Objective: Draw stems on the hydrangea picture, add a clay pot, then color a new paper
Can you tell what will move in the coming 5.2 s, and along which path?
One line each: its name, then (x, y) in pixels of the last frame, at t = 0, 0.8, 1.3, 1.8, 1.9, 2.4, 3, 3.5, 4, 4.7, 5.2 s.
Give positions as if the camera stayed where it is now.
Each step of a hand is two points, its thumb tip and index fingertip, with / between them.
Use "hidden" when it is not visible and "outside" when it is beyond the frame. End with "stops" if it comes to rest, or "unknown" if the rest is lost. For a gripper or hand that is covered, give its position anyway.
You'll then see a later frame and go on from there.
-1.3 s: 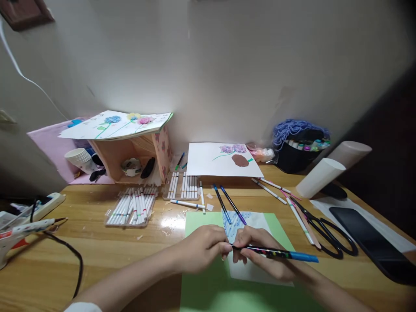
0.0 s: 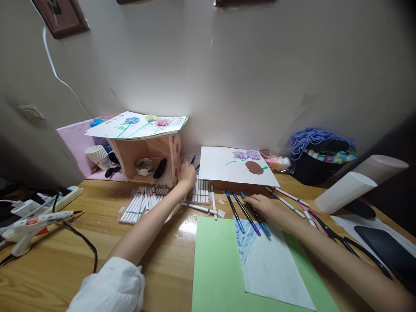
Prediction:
black brush pen with cyan end: (256, 215) (279, 202) stops
black brush pen with teal end: (209, 179) (230, 197) (349, 258) (293, 290) (291, 290) (295, 301) (301, 296) (284, 255) (315, 251) (301, 247) (309, 245)
teal pen cap: hidden (204, 201) (240, 268) (241, 243) (241, 242) (241, 242) (241, 244) (242, 250) (234, 225) (246, 253) (245, 252)
right hand: (260, 206)/(245, 203) (228, 218)/(215, 209) (306, 246)/(291, 226) (265, 277)/(266, 276) (265, 278)/(265, 277) (267, 286)/(267, 286) (271, 289)/(272, 290) (271, 243)/(262, 237) (290, 232)/(276, 226) (285, 238)/(280, 234) (292, 234)/(287, 231)

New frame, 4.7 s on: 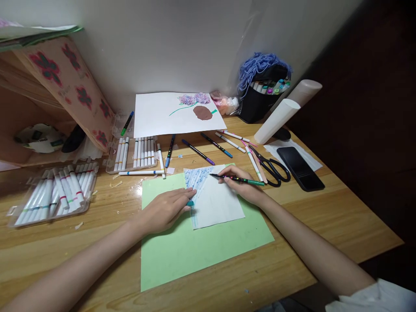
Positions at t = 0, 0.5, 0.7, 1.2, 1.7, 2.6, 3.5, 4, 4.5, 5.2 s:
black brush pen with teal end: (238, 179) (243, 176) (245, 176) (250, 174) (253, 173) (228, 209) (189, 165) stops
black brush pen with bright green end: (127, 123) (127, 123) (127, 123) (127, 123) (127, 123) (127, 123) (123, 123) (188, 159) (256, 224) (239, 186)
left hand: (190, 209)/(199, 197) (189, 209)/(197, 196) (189, 209)/(197, 196) (188, 209)/(196, 197) (188, 209)/(196, 196) (192, 211)/(184, 211) (126, 133)/(117, 128) (165, 189)/(162, 194) (226, 242)/(206, 253) (210, 225)/(203, 223)
right hand: (225, 177)/(222, 175) (231, 172)/(228, 170) (233, 171)/(230, 171) (236, 170)/(235, 170) (240, 169)/(238, 171) (211, 208)/(204, 213) (194, 160)/(186, 164) (184, 180)/(174, 166) (252, 227)/(271, 240) (225, 185)/(223, 184)

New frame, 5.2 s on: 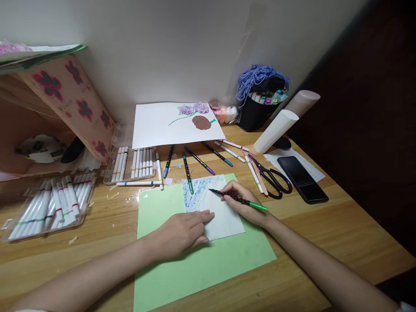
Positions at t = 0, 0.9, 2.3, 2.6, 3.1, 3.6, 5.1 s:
black brush pen with teal end: (188, 172) (188, 172) (185, 164) (189, 167) (259, 226) (241, 196) (241, 194)
black brush pen with bright green end: (239, 199) (247, 196) (231, 172) (229, 165) stops
teal pen cap: hidden hidden hidden hidden (218, 234) (202, 230) (200, 228)
left hand: (208, 242)/(201, 239) (195, 210)/(191, 217) (191, 171)/(182, 179) (191, 184)/(189, 190) (214, 235)/(204, 236) (204, 238)/(199, 231) (202, 235)/(196, 232)
right hand: (224, 198)/(222, 196) (233, 192)/(228, 190) (230, 174)/(218, 175) (221, 178)/(206, 171) (246, 220)/(234, 222) (220, 196)/(221, 195) (224, 191)/(224, 189)

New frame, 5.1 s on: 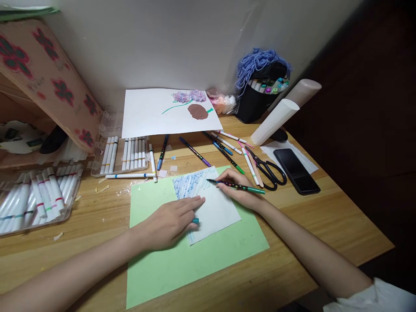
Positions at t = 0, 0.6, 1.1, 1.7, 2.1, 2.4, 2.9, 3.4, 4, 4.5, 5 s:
black brush pen with teal end: (237, 186) (243, 184) (247, 181) (245, 186) (232, 189) (234, 188) (229, 193) (233, 200) (237, 196) (242, 199) (233, 204)
teal pen cap: (195, 221) (195, 220) (195, 220) (195, 221) (195, 221) (196, 221) (197, 226) (197, 227) (197, 225) (196, 224) (190, 205)
left hand: (196, 228)/(191, 225) (197, 228)/(191, 226) (196, 228)/(190, 227) (197, 228)/(193, 225) (197, 229)/(191, 225) (197, 229)/(191, 225) (199, 233)/(196, 221) (199, 234)/(193, 224) (199, 232)/(195, 222) (199, 231)/(194, 224) (193, 210)/(193, 206)
right hand: (220, 183)/(219, 181) (223, 180)/(224, 180) (228, 178)/(229, 178) (224, 181)/(224, 179) (216, 185)/(214, 184) (216, 187)/(214, 187) (212, 194)/(208, 192) (214, 196)/(212, 197) (217, 197)/(217, 199) (222, 196)/(222, 198) (216, 207)/(211, 205)

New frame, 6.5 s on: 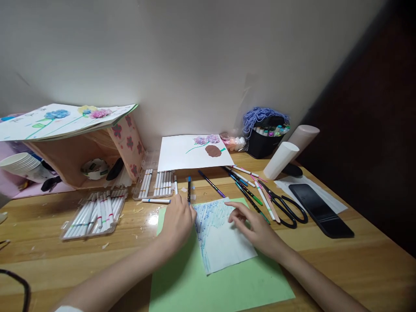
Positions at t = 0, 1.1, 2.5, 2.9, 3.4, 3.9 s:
black brush pen with periwinkle blue end: (189, 192) (245, 234) (243, 236) (246, 245) (247, 248) (240, 252)
small white paper with blue strokes: (223, 234) (223, 234) (222, 222) (217, 220) stops
left hand: (189, 206)/(190, 211) (210, 269)/(200, 261) (208, 207)/(200, 206) stops
right hand: (234, 217)/(224, 204) (230, 231)/(226, 229) (227, 234)/(226, 231) (229, 243)/(231, 242) (231, 251)/(231, 251) (230, 260)/(227, 256)

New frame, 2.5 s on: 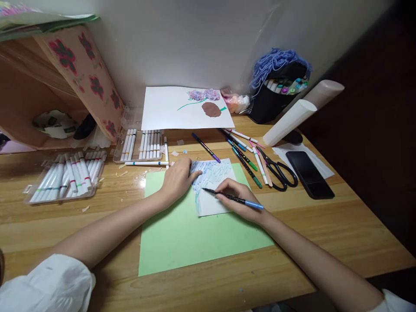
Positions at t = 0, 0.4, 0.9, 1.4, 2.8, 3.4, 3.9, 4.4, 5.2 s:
black brush pen with periwinkle blue end: (234, 198) (235, 207) (236, 209) (229, 212) (229, 212) (233, 199) (235, 198) stops
right hand: (218, 197)/(217, 194) (219, 205)/(221, 204) (220, 212)/(220, 212) (219, 220)/(216, 217) (219, 213)/(209, 214) (222, 202)/(214, 204) (222, 195)/(216, 197) (222, 194)/(215, 195) (222, 197)/(216, 200)

